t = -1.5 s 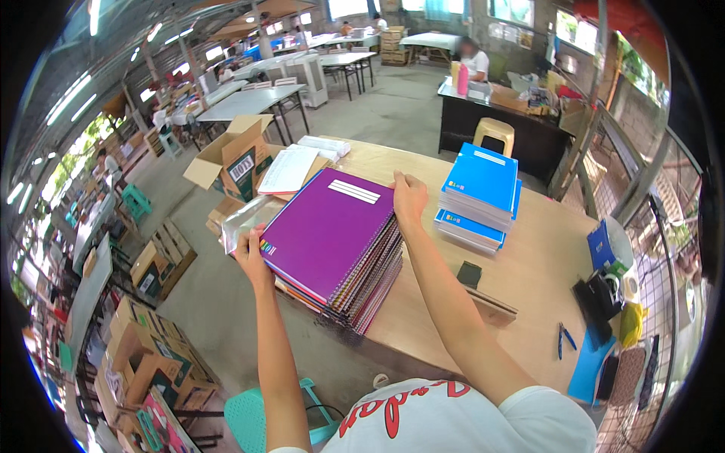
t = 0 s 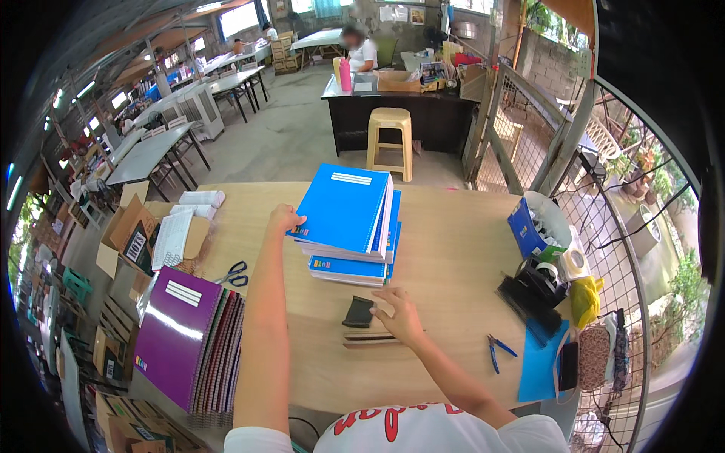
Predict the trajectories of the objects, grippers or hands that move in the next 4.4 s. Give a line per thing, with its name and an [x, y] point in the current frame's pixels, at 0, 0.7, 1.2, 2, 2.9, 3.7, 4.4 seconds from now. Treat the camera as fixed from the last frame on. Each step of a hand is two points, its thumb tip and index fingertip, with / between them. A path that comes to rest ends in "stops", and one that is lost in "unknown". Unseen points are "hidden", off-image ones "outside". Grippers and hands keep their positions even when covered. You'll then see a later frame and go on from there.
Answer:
light blue notebook: [342, 208] [354, 290] [325, 328] [371, 333] [375, 335] [371, 341] [367, 337]
black spiral binding coil: hidden hidden hidden hidden [477, 320] [457, 349] [464, 350]
left hand: [306, 218]/[297, 222] [321, 308]/[297, 300] [311, 336]/[295, 328] [337, 349]/[329, 320] [421, 346]/[422, 340] [418, 355]/[422, 351] [422, 347]/[423, 344]
right hand: [374, 311]/[375, 292] [410, 296]/[410, 285] [376, 323]/[366, 312] [396, 350]/[399, 338] [465, 320]/[457, 316] [437, 357]/[433, 352] [433, 348]/[430, 337]

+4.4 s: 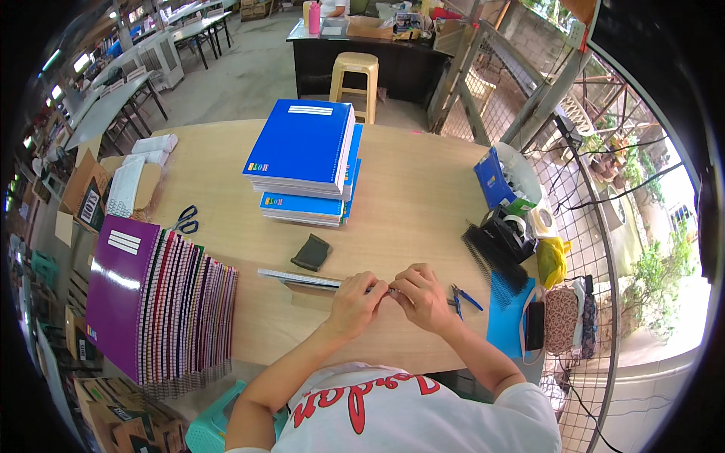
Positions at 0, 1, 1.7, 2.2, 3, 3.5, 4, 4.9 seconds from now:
light blue notebook: [322, 283] [317, 286] [319, 287] [338, 290] [327, 286] [339, 289] stops
black spiral binding coil: [431, 299] [419, 312] [408, 312] [395, 297] [376, 304] [361, 291] [352, 289] [350, 281]
dark green rubber pad: [312, 253] [403, 285] [395, 292] [379, 270] [349, 266] [336, 258] [309, 264] [371, 265]
left hand: [383, 295]/[384, 292] [375, 311]/[376, 303] [376, 305]/[374, 274] [347, 294]/[334, 282] [320, 280]/[291, 265] [320, 282]/[285, 255] [319, 282]/[280, 253] [294, 265]/[287, 257]
right hand: [395, 296]/[391, 284] [411, 302]/[398, 296] [409, 298]/[386, 290] [385, 282]/[375, 264] [355, 280]/[344, 264] [343, 258]/[325, 255] [317, 269]/[309, 258] [459, 309]/[476, 297]

